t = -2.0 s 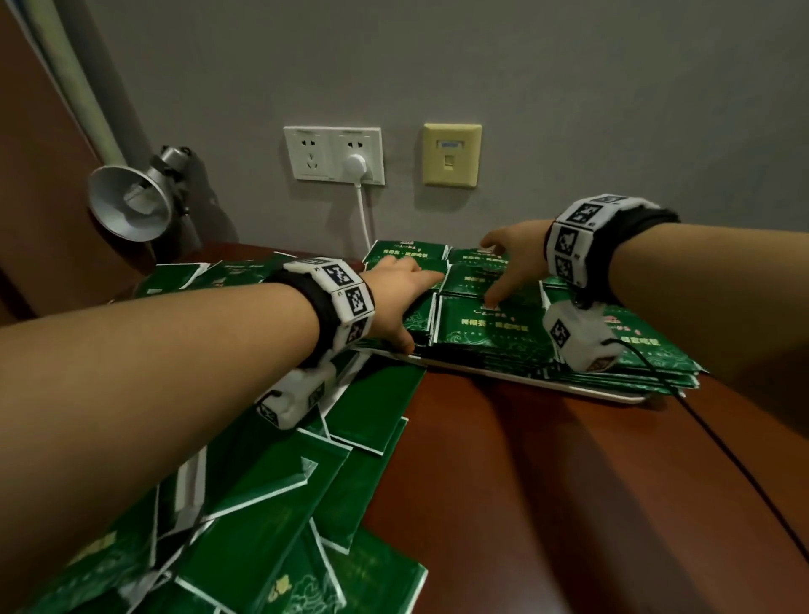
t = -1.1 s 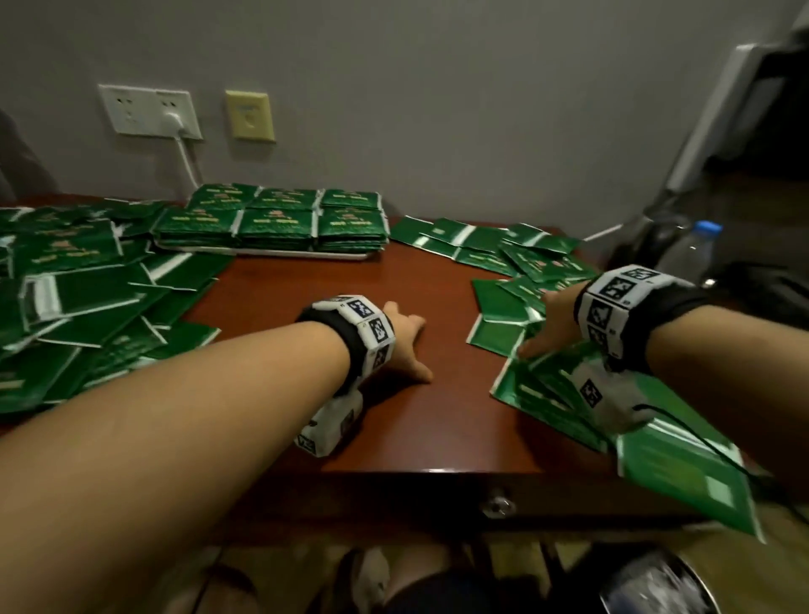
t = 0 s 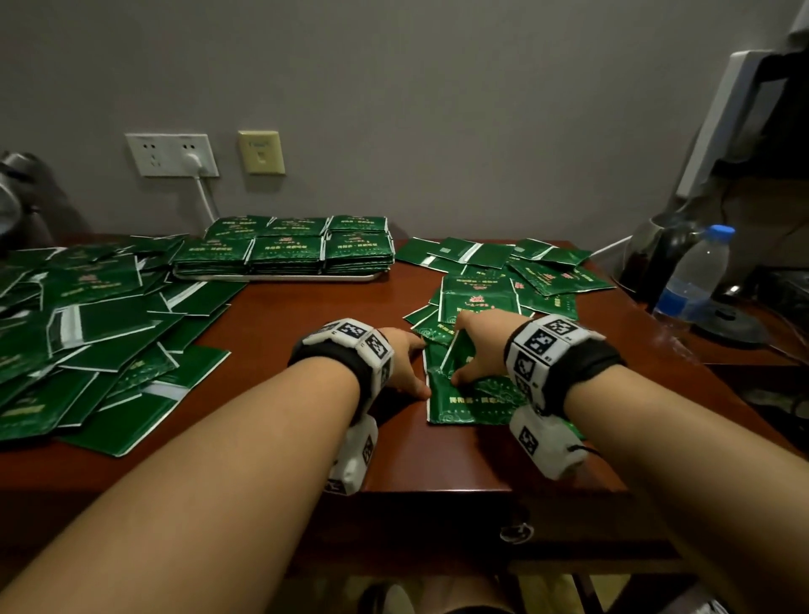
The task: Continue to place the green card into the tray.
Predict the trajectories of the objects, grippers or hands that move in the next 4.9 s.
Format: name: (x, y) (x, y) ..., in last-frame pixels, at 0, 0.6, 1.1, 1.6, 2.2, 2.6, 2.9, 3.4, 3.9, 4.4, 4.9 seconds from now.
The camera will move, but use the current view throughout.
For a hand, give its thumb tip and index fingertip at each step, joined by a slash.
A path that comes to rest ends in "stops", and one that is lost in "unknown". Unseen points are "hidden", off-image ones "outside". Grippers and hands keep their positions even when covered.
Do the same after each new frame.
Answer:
green card packet: hidden hidden hidden hidden hidden hidden (374, 334) (378, 337) (389, 339) (325, 318) (326, 350)
green card packet: (468, 352) (404, 360) (431, 341) (415, 328) (388, 345) (406, 341) (395, 345) (403, 358) (405, 368) (394, 332) (369, 375)
left hand: (430, 389)/(422, 339) (367, 384)/(354, 339) (422, 396)/(403, 314) (386, 387)/(370, 321) (380, 379)/(375, 350) (388, 370)/(366, 327) (383, 374)/(368, 341) (377, 377)/(364, 335) (403, 378)/(377, 333) (322, 300)/(336, 296) (340, 383)/(321, 322)
right hand: (450, 384)/(462, 334) (411, 383)/(408, 303) (453, 394)/(448, 343) (459, 354)/(448, 332) (425, 367)/(403, 327) (455, 371)/(456, 332) (425, 336)/(434, 335) (378, 389)/(415, 348) (388, 403)/(415, 338) (415, 275)/(424, 295) (380, 395)/(374, 333)

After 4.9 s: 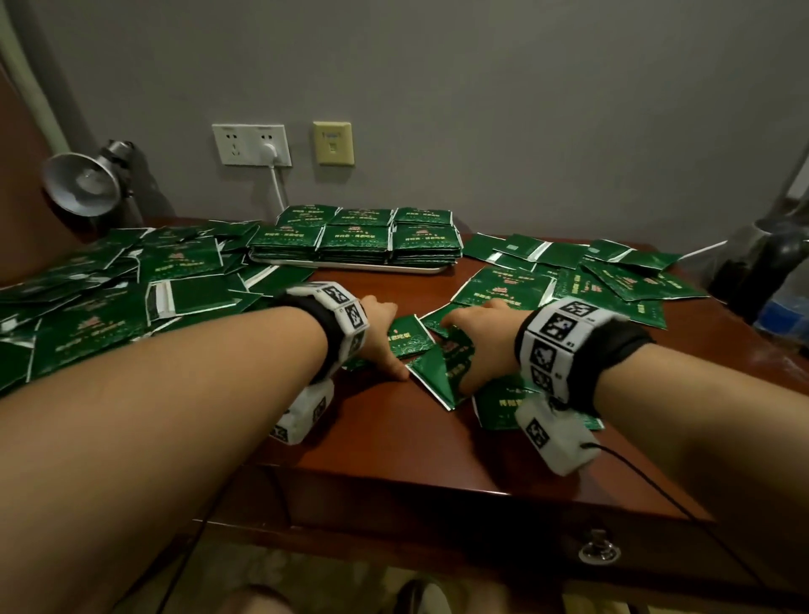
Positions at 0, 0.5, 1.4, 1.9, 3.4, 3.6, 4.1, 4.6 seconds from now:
green card packet: (398, 339) (389, 332) (397, 235) (439, 220) (423, 213) stops
green card packet: (442, 367) (429, 361) (445, 285) (450, 236) (428, 233) stops
green card packet: hidden hidden hidden (498, 288) (481, 334) (473, 333) (436, 325) (439, 328)
green card packet: hidden hidden hidden hidden (517, 348) (515, 359) (494, 356) (489, 348)
left hand: (409, 374)/(390, 311) (387, 365)/(375, 317) (394, 257)/(388, 212) (439, 230)/(436, 204) (463, 354)/(468, 315) (470, 369)/(458, 334) (458, 369)/(435, 329) (448, 349)/(419, 319)
right hand: (453, 389)/(445, 326) (416, 401)/(438, 333) (450, 317)/(454, 278) (454, 257)/(439, 223) (503, 374)/(520, 304) (496, 419)/(513, 346) (491, 368)/(509, 358) (495, 367)/(506, 359)

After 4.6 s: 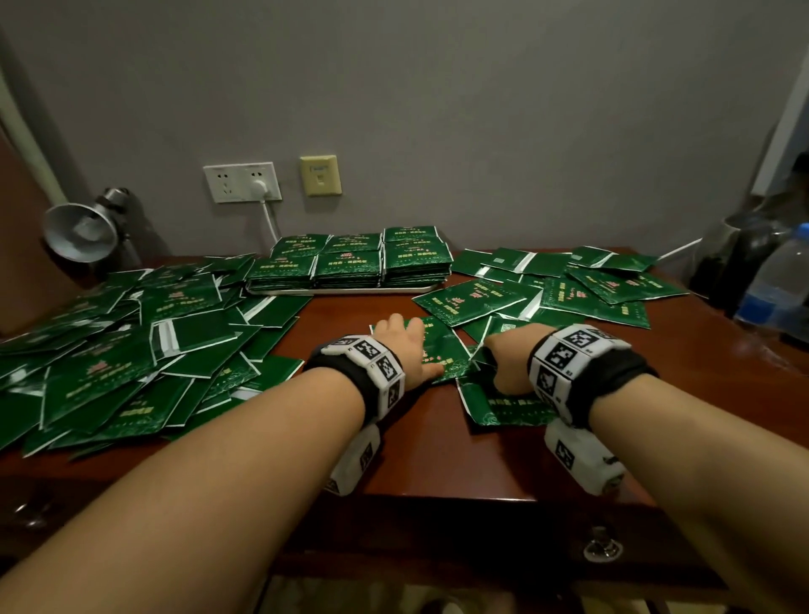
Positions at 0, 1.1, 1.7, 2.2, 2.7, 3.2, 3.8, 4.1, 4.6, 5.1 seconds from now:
green card packet: (434, 344) (434, 331) (396, 300) (378, 345) (383, 345) (347, 310) (281, 241) (292, 232) (307, 242) (304, 238)
green card packet: (483, 361) (475, 327) (468, 330) (424, 381) (426, 391) (404, 367) (339, 271) (336, 256) stops
left hand: (443, 365)/(414, 337) (438, 353)/(408, 317) (374, 289)/(375, 284) (381, 335)/(356, 315) (393, 370)/(363, 337) (354, 346)/(326, 306) (279, 273)/(271, 235) (290, 255)/(284, 227) (303, 258)/(308, 231) (290, 248)/(306, 230)
right hand: (489, 378)/(500, 369) (461, 346)/(485, 310) (473, 290)/(477, 269) (442, 356)/(462, 333) (405, 397)/(424, 373) (415, 414)/(414, 343) (344, 291)/(347, 254) (343, 272)/(344, 239) (338, 277)/(342, 239) (351, 282)/(352, 239)

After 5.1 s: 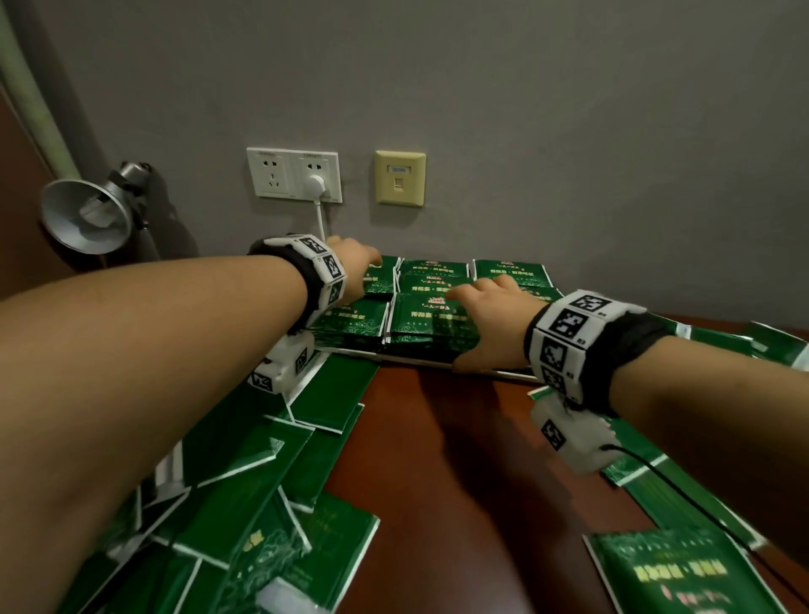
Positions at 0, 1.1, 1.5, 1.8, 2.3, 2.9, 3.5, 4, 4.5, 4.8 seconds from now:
green card packet: (683, 576) outside (636, 551) (626, 512) (471, 531) (458, 612) (474, 555) (405, 375) (381, 237) (385, 241)
green card packet: (662, 456) (662, 456) (614, 430) (598, 421) (643, 429) (601, 568) (549, 555) (504, 369) (445, 242) (426, 244)
left hand: (355, 287)/(377, 259) outside/(641, 560) (639, 596)/(605, 538) (607, 538)/(590, 504) (442, 487)/(459, 473) (543, 602)/(442, 479) outside/(451, 499) (381, 419)/(398, 333) (359, 267)/(374, 225) (365, 263)/(379, 231)
right hand: (449, 366)/(449, 291) (736, 566)/(711, 499) (682, 487)/(629, 414) (627, 420)/(643, 426) (713, 421)/(670, 413) (665, 522)/(629, 536) outside/(576, 518) (524, 427)/(523, 338) (459, 272)/(460, 235) (436, 269)/(436, 237)

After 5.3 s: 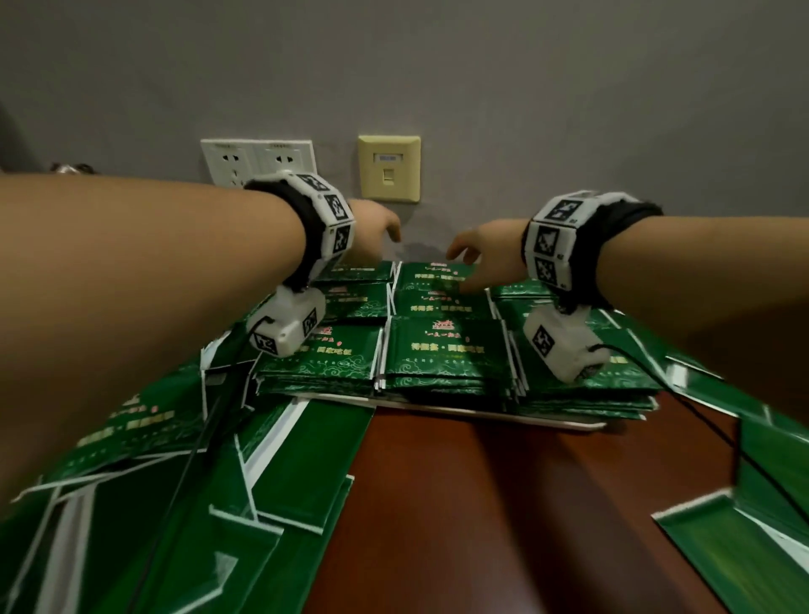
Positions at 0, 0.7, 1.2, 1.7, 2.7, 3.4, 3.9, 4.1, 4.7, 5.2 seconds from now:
green card packet: (733, 557) (743, 554) (689, 604) (621, 598) outside outside outside outside outside outside
green card packet: (774, 468) outside outside outside outside outside outside outside outside outside
left hand: (375, 253)/(398, 237) outside outside outside outside outside outside outside outside outside
right hand: (454, 285)/(448, 252) outside outside outside outside outside outside outside outside outside

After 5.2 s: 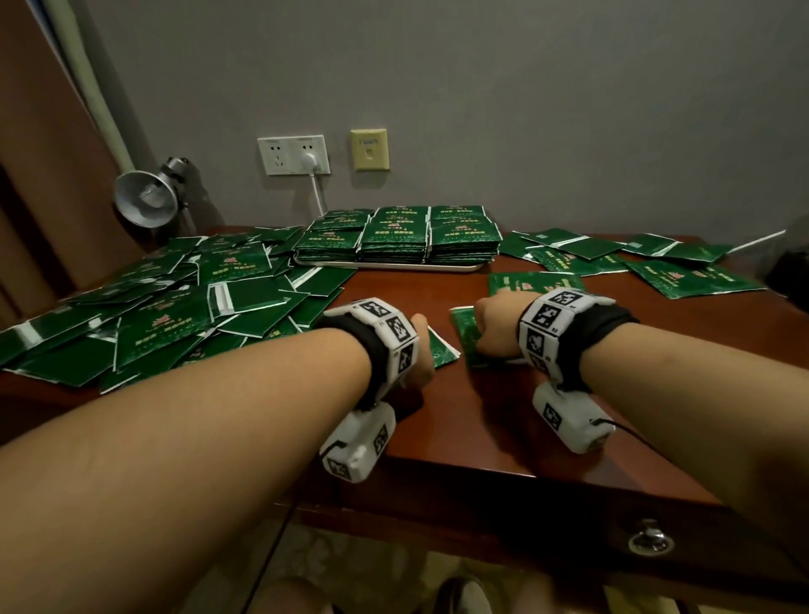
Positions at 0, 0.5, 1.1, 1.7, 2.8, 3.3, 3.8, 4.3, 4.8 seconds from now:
green card packet: (436, 349) (427, 352) (368, 290) (338, 232) (344, 224) (333, 230) stops
green card packet: (475, 337) (462, 334) (443, 315) (397, 205) (438, 221) (466, 230) stops
green card packet: (533, 284) (533, 284) (533, 284) (533, 284) (533, 284) (522, 278) (515, 300) (513, 300) (515, 321)
green card packet: (578, 262) (578, 262) (578, 262) (578, 262) (578, 262) (578, 262) (578, 262) (575, 269) (576, 323)
left hand: (421, 382)/(409, 353) (427, 387)/(403, 341) (350, 321)/(359, 279) (328, 260)/(336, 219) (364, 255)/(371, 213) (504, 342)/(505, 295) (509, 340)/(505, 302) (507, 342)/(503, 305) (506, 336)/(470, 306)
right hand: (476, 341)/(488, 327) (456, 359)/(478, 311) (442, 348)/(456, 305) (407, 226)/(402, 203) (432, 226)/(425, 212) (549, 328)/(546, 307) (582, 299)/(574, 287) (570, 308)/(558, 290) (586, 322)/(584, 333)

